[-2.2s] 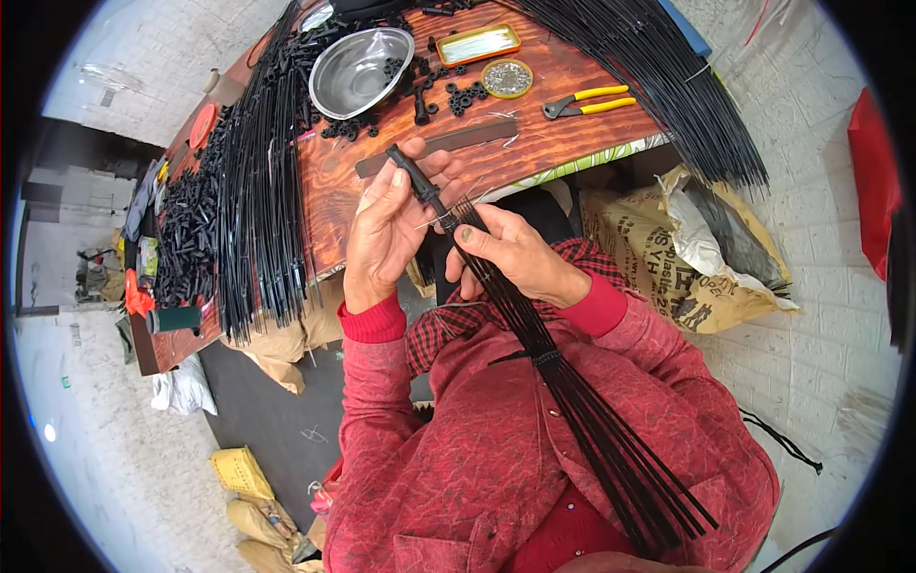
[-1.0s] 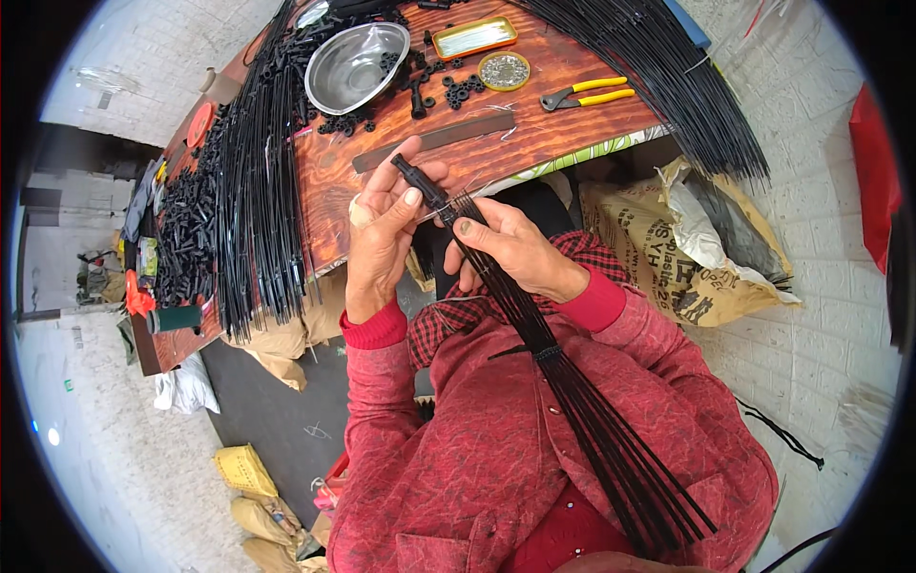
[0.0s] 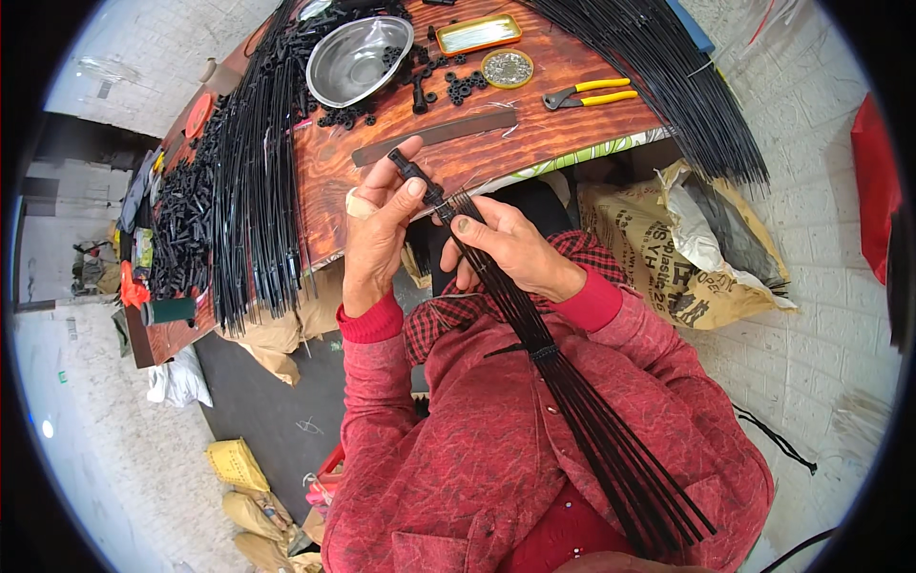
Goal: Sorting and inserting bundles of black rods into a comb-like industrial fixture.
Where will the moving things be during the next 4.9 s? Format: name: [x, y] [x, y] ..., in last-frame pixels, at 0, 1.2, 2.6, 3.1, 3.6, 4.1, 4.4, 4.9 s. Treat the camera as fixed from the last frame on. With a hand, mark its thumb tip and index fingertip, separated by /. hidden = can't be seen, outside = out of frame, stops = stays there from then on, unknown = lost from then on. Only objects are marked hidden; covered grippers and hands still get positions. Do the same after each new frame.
black umbrella rib bundle with plastic hub: [537, 341] [539, 341] [539, 342] [539, 343] [540, 343] [539, 341] [538, 340] [495, 224]
left hand: [422, 180]/[416, 142] [421, 184]/[419, 145] [426, 197]/[427, 158] [416, 204]/[413, 167] [418, 202]/[421, 168] [403, 204]/[426, 165] [417, 200]/[426, 164] [439, 231]/[414, 163]
right hand: [456, 217]/[440, 222] [457, 215]/[439, 220] [456, 218]/[440, 223] [453, 223]/[434, 230] [457, 222]/[440, 229] [458, 214]/[443, 224] [458, 213]/[443, 224] [476, 138]/[461, 145]

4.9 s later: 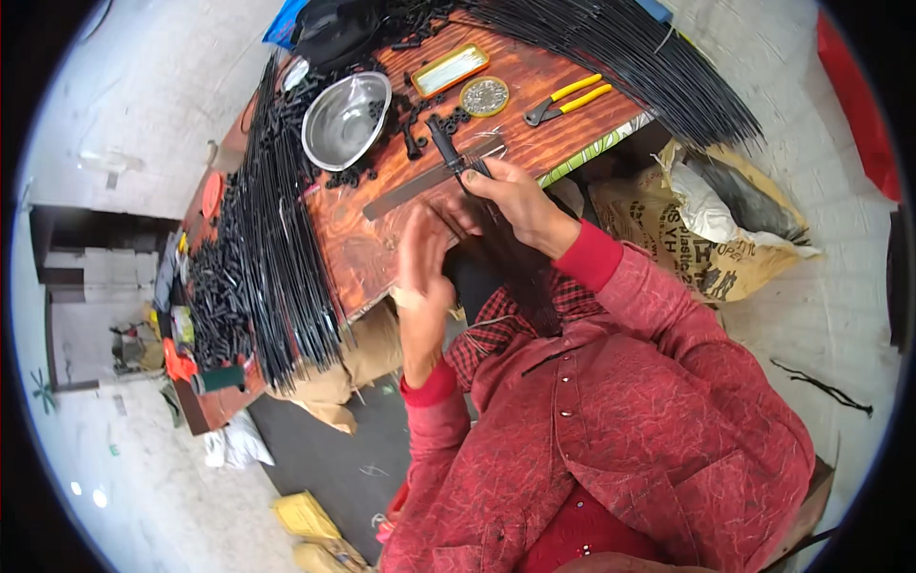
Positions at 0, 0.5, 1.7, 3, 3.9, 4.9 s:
black umbrella rib bundle with plastic hub: [502, 249] [433, 192] [441, 252] [443, 256] stops
left hand: [451, 268]/[415, 210] [414, 183]/[402, 167] [386, 207]/[377, 188] [393, 214]/[381, 191] stops
right hand: [466, 174]/[455, 183] [415, 183]/[410, 157] [420, 210]/[434, 212] [422, 220]/[437, 219] [424, 219]/[442, 218] [427, 221]/[448, 216]

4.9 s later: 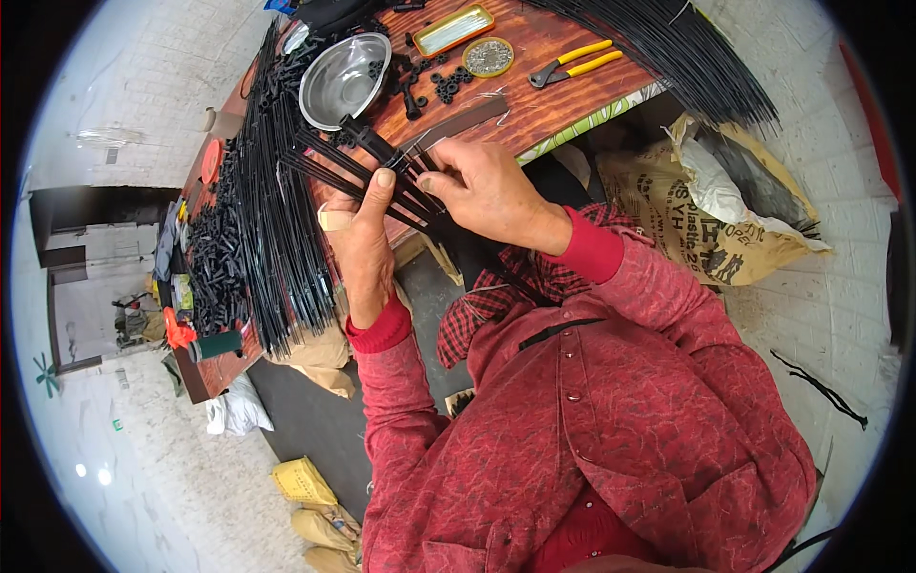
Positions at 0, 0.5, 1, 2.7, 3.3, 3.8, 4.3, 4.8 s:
black umbrella rib bundle with plastic hub: [441, 222] [443, 222] [436, 224] [425, 226] [429, 252] [423, 266] [421, 285] [428, 256]
left hand: [388, 171]/[377, 148] [387, 176]/[373, 150] [400, 186]/[381, 158] [371, 195]/[374, 177] [376, 205]/[375, 181] [367, 205]/[357, 222] [367, 213]/[377, 221] [350, 210]/[359, 188]
right hand: [423, 180]/[446, 175] [426, 183]/[446, 179] [420, 191]/[434, 184] [421, 193]/[441, 188] [412, 222]/[422, 224] [405, 245]/[420, 248] [408, 267]/[437, 253] [417, 236]/[434, 229]

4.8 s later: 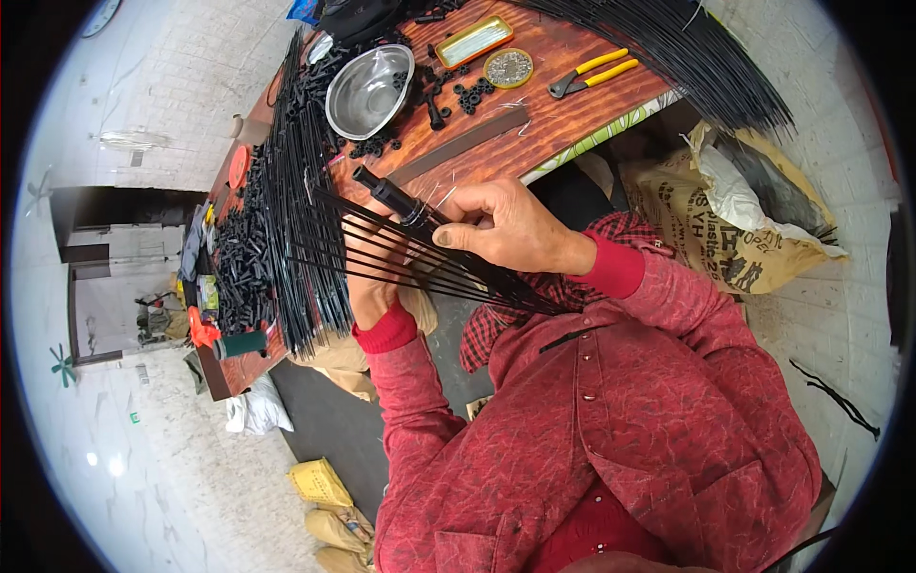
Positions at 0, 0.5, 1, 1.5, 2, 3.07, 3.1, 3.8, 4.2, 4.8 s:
black umbrella rib bundle with plastic hub: [451, 262] [442, 267] [440, 272] [438, 270] [441, 260] [426, 264] [425, 264] [426, 266] [425, 274] [424, 283]
left hand: [376, 217]/[385, 196] [387, 236]/[382, 210] [400, 242]/[390, 214] [376, 237]/[377, 214] [383, 231]/[382, 205] [383, 244]/[370, 218] [382, 243]/[368, 217] [376, 241]/[374, 216] [386, 253]/[373, 221] [348, 238]/[353, 234]
right hand: [440, 243]/[457, 236] [434, 248]/[452, 244] [428, 250]/[443, 255] [428, 250]/[437, 247] [435, 239]/[451, 239] [424, 239]/[437, 236] [422, 241]/[437, 239] [421, 249]/[433, 246] [422, 254]/[433, 249] [418, 266]/[436, 266]

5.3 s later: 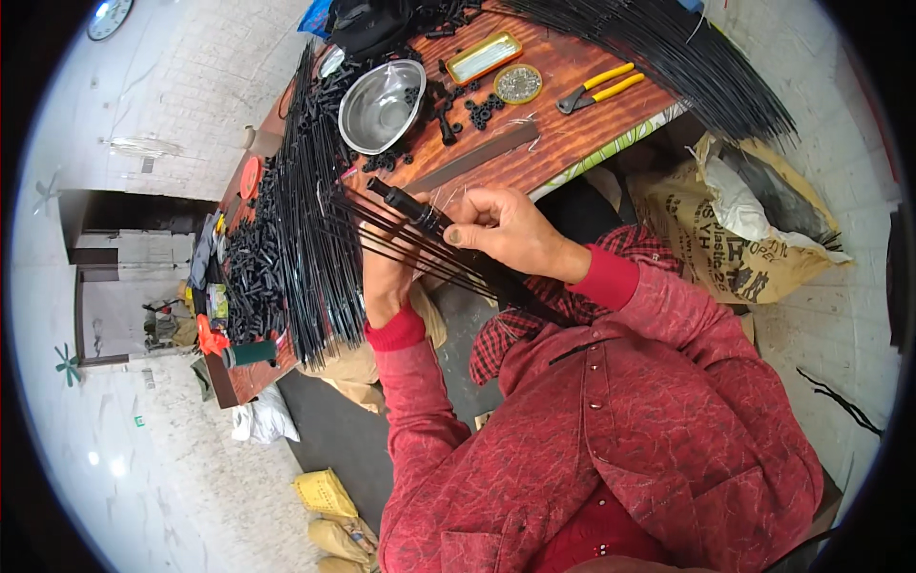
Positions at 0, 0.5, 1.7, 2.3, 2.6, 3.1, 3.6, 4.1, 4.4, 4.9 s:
black umbrella rib bundle with plastic hub: [457, 259] [455, 255] [450, 264] [451, 260] [452, 256] [454, 249] [453, 250] [454, 239] [467, 237] [450, 255]
left hand: [406, 220]/[409, 200] [429, 243]/[406, 199] [415, 236]/[407, 211] [417, 232]/[411, 206] [421, 232]/[414, 203] [427, 217]/[408, 188] [421, 219]/[401, 188] [420, 201]/[398, 164] [438, 201]/[421, 167] [434, 222]/[411, 193]
right hand: [444, 238]/[463, 239] [443, 233]/[462, 233] [439, 240]/[456, 246] [440, 238]/[458, 241] [441, 233]/[460, 235] [445, 224]/[461, 225] [451, 233]/[457, 223] [451, 208]/[458, 207] [461, 208]/[471, 200] [444, 232]/[454, 228]

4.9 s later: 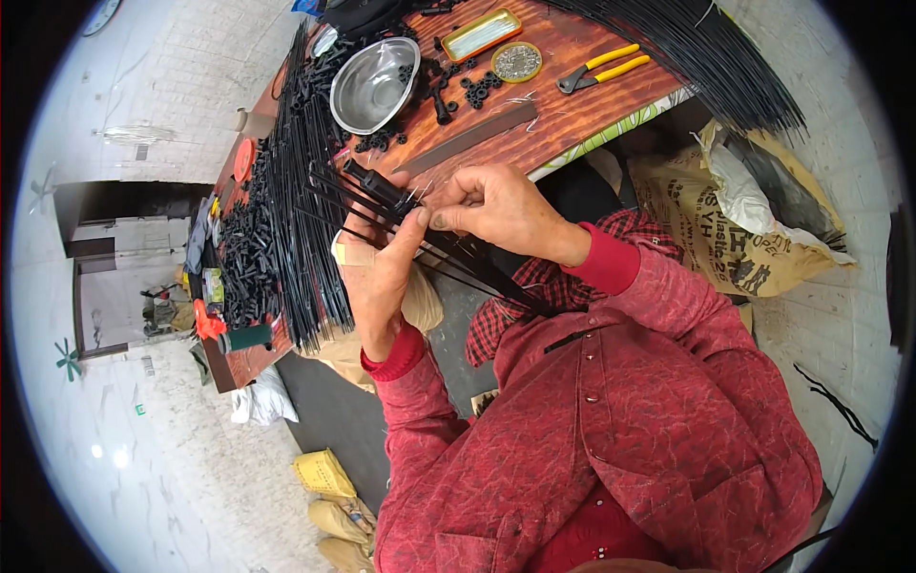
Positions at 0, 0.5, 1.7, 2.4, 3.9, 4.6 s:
black umbrella rib bundle with plastic hub: [441, 242] [437, 251] [438, 238] [438, 242] [439, 244] [415, 211]
left hand: [423, 209]/[400, 179] [417, 218]/[388, 180] [423, 213]/[394, 167] [426, 206]/[404, 172] [425, 215]/[399, 177] [394, 175]/[347, 117]
right hand: [435, 219]/[445, 214] [436, 224]/[441, 218] [441, 220]/[448, 213] [440, 218]/[451, 208] [436, 223]/[444, 215] [426, 189]/[427, 177]

